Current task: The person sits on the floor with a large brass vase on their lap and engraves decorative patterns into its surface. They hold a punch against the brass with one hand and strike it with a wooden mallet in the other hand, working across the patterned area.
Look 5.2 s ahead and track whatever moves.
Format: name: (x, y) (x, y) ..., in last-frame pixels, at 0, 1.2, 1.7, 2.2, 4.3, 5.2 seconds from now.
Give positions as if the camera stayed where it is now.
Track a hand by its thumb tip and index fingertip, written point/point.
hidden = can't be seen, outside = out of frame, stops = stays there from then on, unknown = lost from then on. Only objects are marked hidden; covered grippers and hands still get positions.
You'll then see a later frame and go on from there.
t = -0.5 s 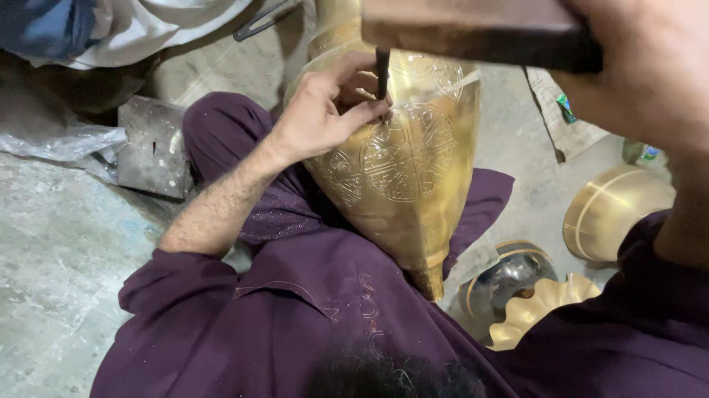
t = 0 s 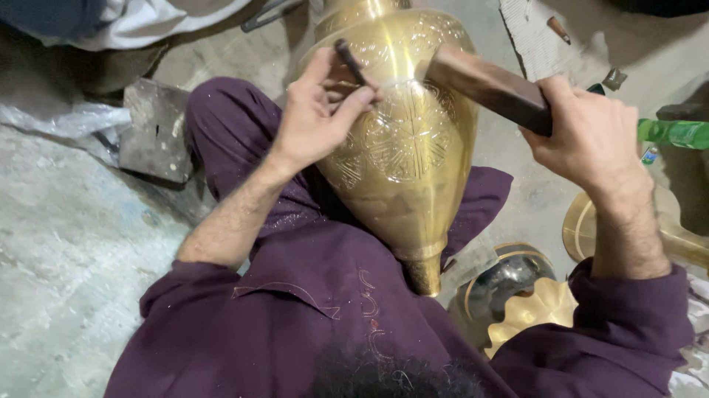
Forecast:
dark metal punch: (353, 66) (379, 70) (394, 60) (398, 71) (373, 80) (413, 63)
flat wooden mallet: (504, 93) hidden (488, 31) hidden (459, 37) (505, 108)
left hand: (364, 90)/(359, 58) (391, 91)/(379, 65) (396, 88)/(394, 48) (398, 92)/(393, 52) (384, 96)/(374, 78) (397, 91)/(409, 44)
right hand: (519, 116)/(544, 84) (524, 50)/(537, 68) (520, 36)/(542, 25) unknown

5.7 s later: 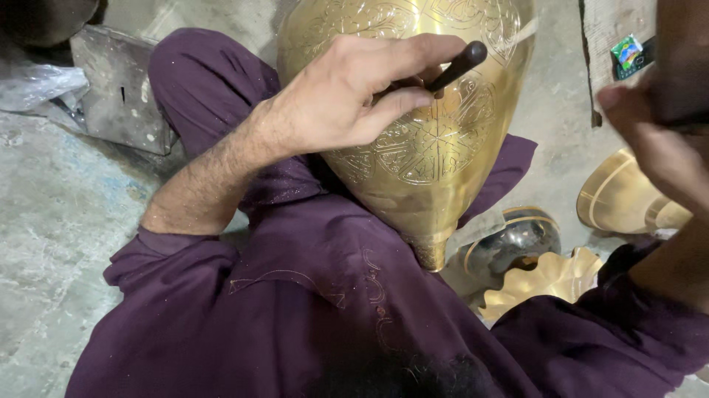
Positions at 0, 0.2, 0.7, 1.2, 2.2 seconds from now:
dark metal punch: (454, 70) (457, 68) (314, 13) (184, 97) hidden
flat wooden mallet: (681, 72) (690, 87) (636, 74) (518, 183) (551, 182)
left hand: (419, 97)/(452, 48) (423, 99)/(453, 47) (338, 52)/outside (224, 91)/(191, 81) (438, 93)/(434, 91)
right hand: (609, 112)/(616, 106) (616, 103)/(625, 102) (606, 118)/(660, 92) (485, 180)/(501, 171) (504, 202)/(532, 186)

